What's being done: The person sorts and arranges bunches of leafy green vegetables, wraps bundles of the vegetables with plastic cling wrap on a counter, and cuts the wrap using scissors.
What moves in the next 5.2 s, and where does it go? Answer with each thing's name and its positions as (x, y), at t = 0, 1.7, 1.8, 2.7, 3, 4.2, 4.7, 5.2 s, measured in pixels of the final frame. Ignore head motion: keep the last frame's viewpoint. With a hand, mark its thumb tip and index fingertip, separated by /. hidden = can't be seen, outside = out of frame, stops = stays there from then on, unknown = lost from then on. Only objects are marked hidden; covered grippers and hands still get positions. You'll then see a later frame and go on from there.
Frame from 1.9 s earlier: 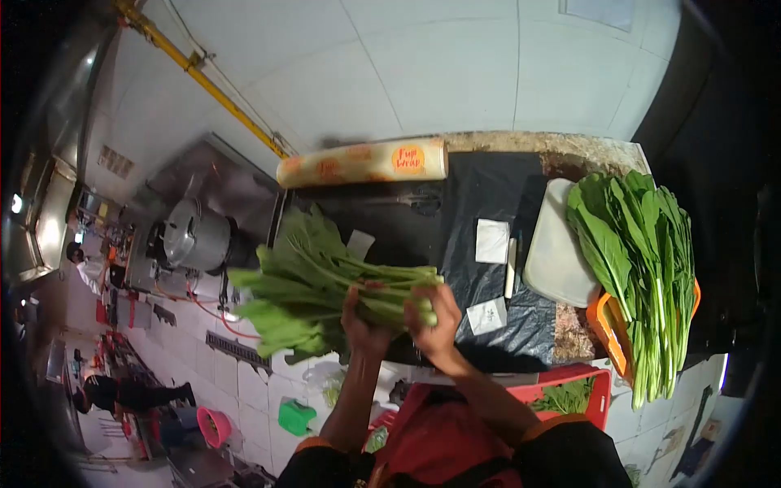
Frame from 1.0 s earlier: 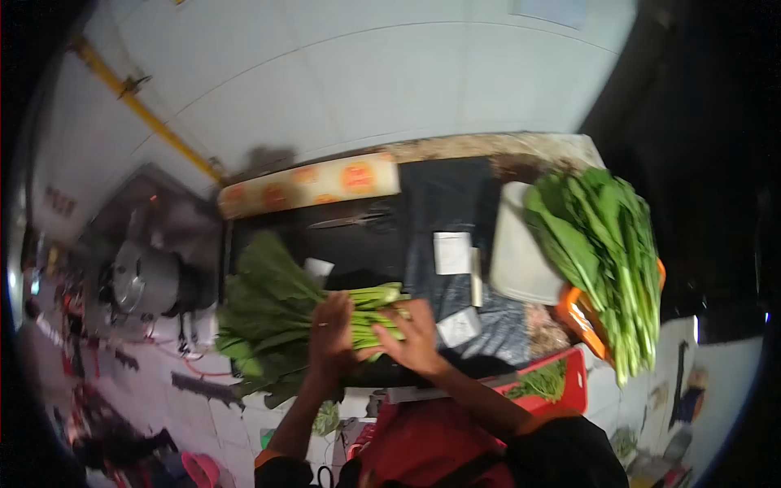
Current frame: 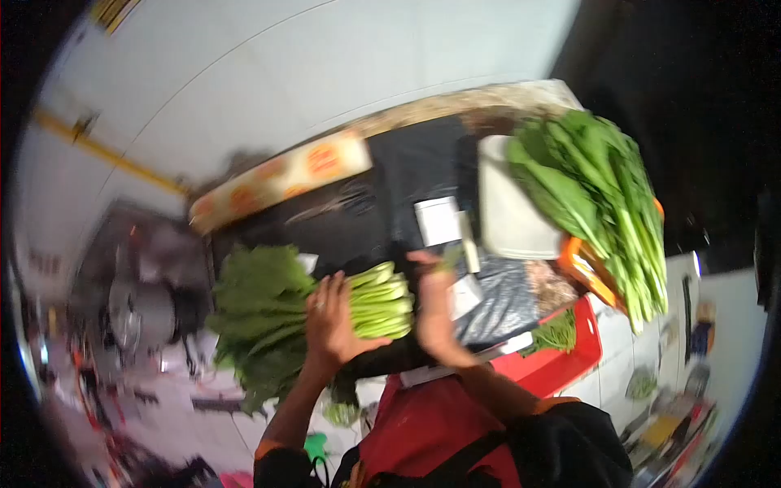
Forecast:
bunch of leafy greens: (303, 317) hidden hidden hidden outside (292, 321) (297, 319) (305, 309)

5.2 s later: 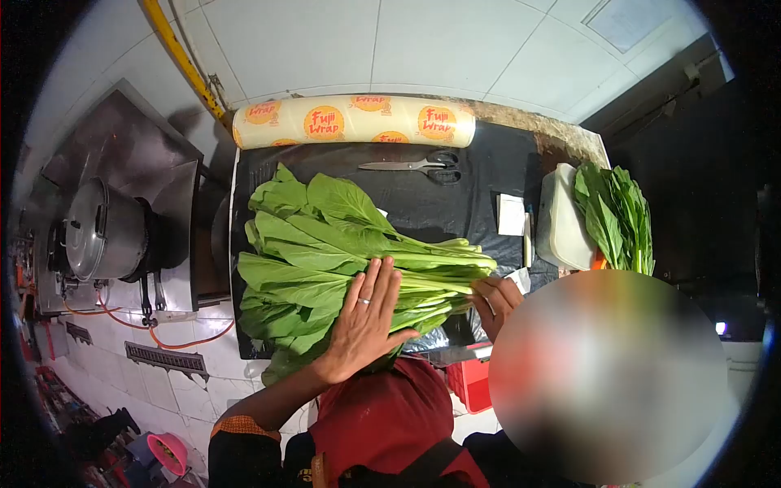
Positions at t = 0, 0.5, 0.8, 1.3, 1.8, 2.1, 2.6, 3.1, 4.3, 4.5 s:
bunch of leafy greens: (354, 268) (355, 265) (350, 277) (350, 277) (353, 280) (347, 257) (353, 246) (353, 235) (343, 211) (344, 205)
loose green stem piece: (459, 289) (540, 277) (515, 292) stops
left hand: (417, 335)/(393, 271) (418, 333)/(395, 265) (333, 368)/(305, 365) (304, 375)/(301, 363) (397, 392)/(378, 366) (450, 341)/(441, 302) (446, 217)/(450, 242) (415, 225)/(411, 223) (364, 226)/(371, 188) (272, 222)/(264, 191)
right hand: (475, 297)/(477, 283) (538, 306)/(541, 305) (475, 358)/(481, 354) (442, 368)/(434, 382) (485, 362)/(469, 380) (498, 317)/(477, 316) (468, 196)/(448, 200) (468, 206)/(468, 182) (411, 244)/(399, 184) (415, 237)/(399, 189)

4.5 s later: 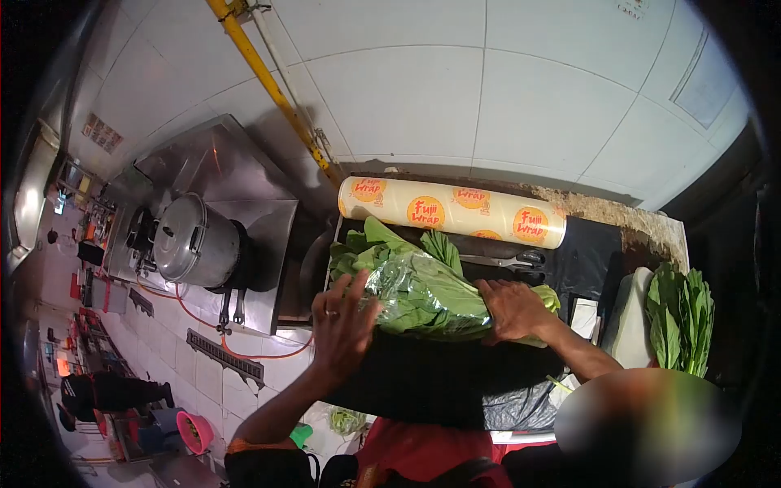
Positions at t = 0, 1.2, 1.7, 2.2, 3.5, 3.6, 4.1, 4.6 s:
bunch of leafy greens: (433, 293) (442, 320) (431, 337) (434, 349) (443, 315) (444, 308) stops
left hand: (367, 311)/(364, 286) (456, 355)/(461, 297) (448, 382)/(451, 325) (456, 364)/(445, 309) (428, 340)/(440, 293) (430, 329)/(438, 293) (418, 337)/(441, 274) (399, 319)/(403, 270)
right hand: (490, 335)/(485, 289) (480, 343)/(477, 315) (466, 365)/(468, 319) (468, 364)/(468, 340) (472, 359)/(461, 290) (473, 346)/(465, 286) (484, 327)/(465, 274) (491, 318)/(477, 276)

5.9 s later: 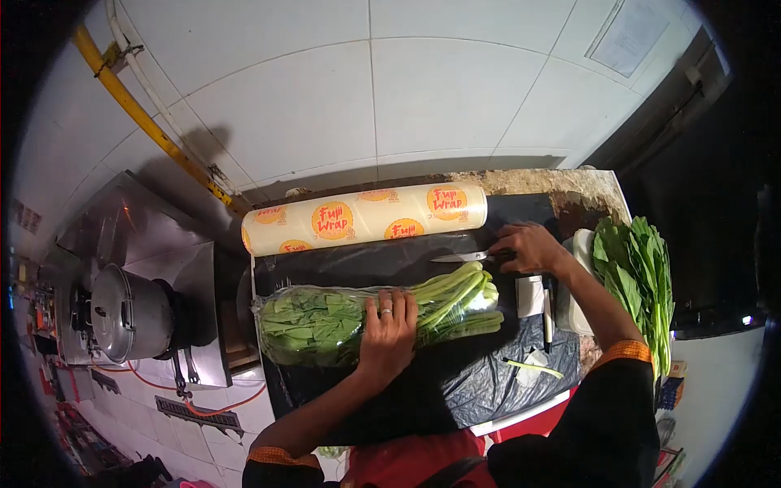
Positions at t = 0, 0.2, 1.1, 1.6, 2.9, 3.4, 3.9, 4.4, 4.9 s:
bunch of leafy greens: (376, 318) (376, 311) (381, 301) (379, 294) (382, 279) (374, 280) (373, 388) (379, 385) (365, 383)
roll of Fuji Wrap cling film: (364, 218) (364, 218) (363, 216) (364, 212) (361, 213) (354, 210) (347, 285) (361, 325) (354, 308)
black-handled scissors: (481, 256) (510, 247) (522, 240) (522, 240) (522, 234) (531, 229) stops
small white paper label: hidden hidden hidden (379, 325) hidden hidden hidden (387, 393) hidden
left hand: (407, 335)/(406, 293) (402, 330)/(403, 289) (421, 322)/(395, 284) (415, 321)/(412, 278) (420, 311)/(413, 254) (405, 271)/(413, 249) (417, 387)/(422, 370) (409, 411)/(408, 382) (408, 401)/(401, 353)
right hand: (500, 265)/(498, 253) (512, 251)/(509, 222) (401, 236)/(379, 184) (400, 228)/(381, 180) (531, 240)/(515, 223) (383, 234)/(353, 180) (400, 304)/(358, 242) (399, 345)/(365, 294) (387, 331)/(371, 280)

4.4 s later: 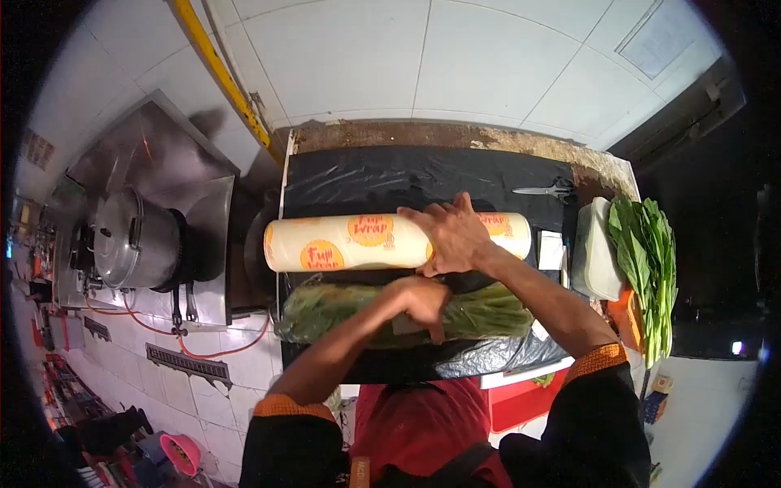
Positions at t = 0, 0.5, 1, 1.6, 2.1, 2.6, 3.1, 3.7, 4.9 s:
bunch of leafy greens: (403, 314) (391, 306) (402, 302) (402, 287) (399, 275) (403, 256) (405, 243) (406, 236) (421, 207)
roll of Fuji Wrap cling film: (398, 240) (395, 220) (401, 209) (405, 202) (397, 194) (398, 185) (397, 168) (395, 148) (385, 154)
left hand: (432, 342)/(431, 314) (433, 330)/(434, 275) (426, 337)/(442, 286) (436, 317)/(428, 292) (447, 321)/(443, 260) (431, 287)/(426, 254) (457, 274)/(444, 210) (437, 254)/(430, 232) (425, 228)/(440, 190)
right hand: (430, 269)/(406, 210) (421, 252)/(416, 194) (420, 238)/(422, 181) (420, 228)/(422, 172) (413, 219)/(417, 165) (419, 213)/(411, 156) (412, 192)/(415, 147) (398, 169)/(399, 119) (572, 197)/(567, 181)

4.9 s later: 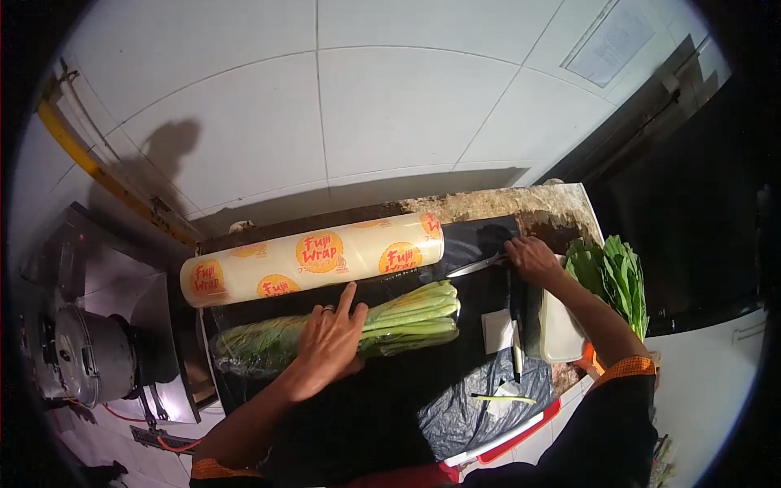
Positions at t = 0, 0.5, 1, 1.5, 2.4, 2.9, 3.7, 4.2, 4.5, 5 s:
bunch of leafy greens: (338, 333) (346, 329) (343, 331) (326, 350) (327, 370) (310, 374) (330, 373) (321, 373) (292, 389) (311, 416)
black-handled scissors: (497, 260) (507, 262) (460, 274) (429, 290) (328, 322) (206, 352) (318, 200) (326, 239) (274, 287) (274, 287)
left hand: (347, 353)/(355, 311) (351, 356)/(352, 314) (348, 355)/(352, 316) (373, 357)/(354, 323) (234, 346)/(207, 340) (227, 348)/(231, 354) (219, 361)/(225, 363) (221, 358)/(225, 359) (214, 354)/(225, 355) (207, 351)/(225, 361)
right hand: (519, 260)/(511, 243) (533, 277)/(509, 258) (473, 281)/(454, 271) (448, 291)/(430, 288) (363, 323)/(333, 314) (235, 356)/(218, 345) (347, 201)/(327, 180) (345, 244)/(329, 238) (246, 423)/(208, 397) (250, 426)/(226, 410)

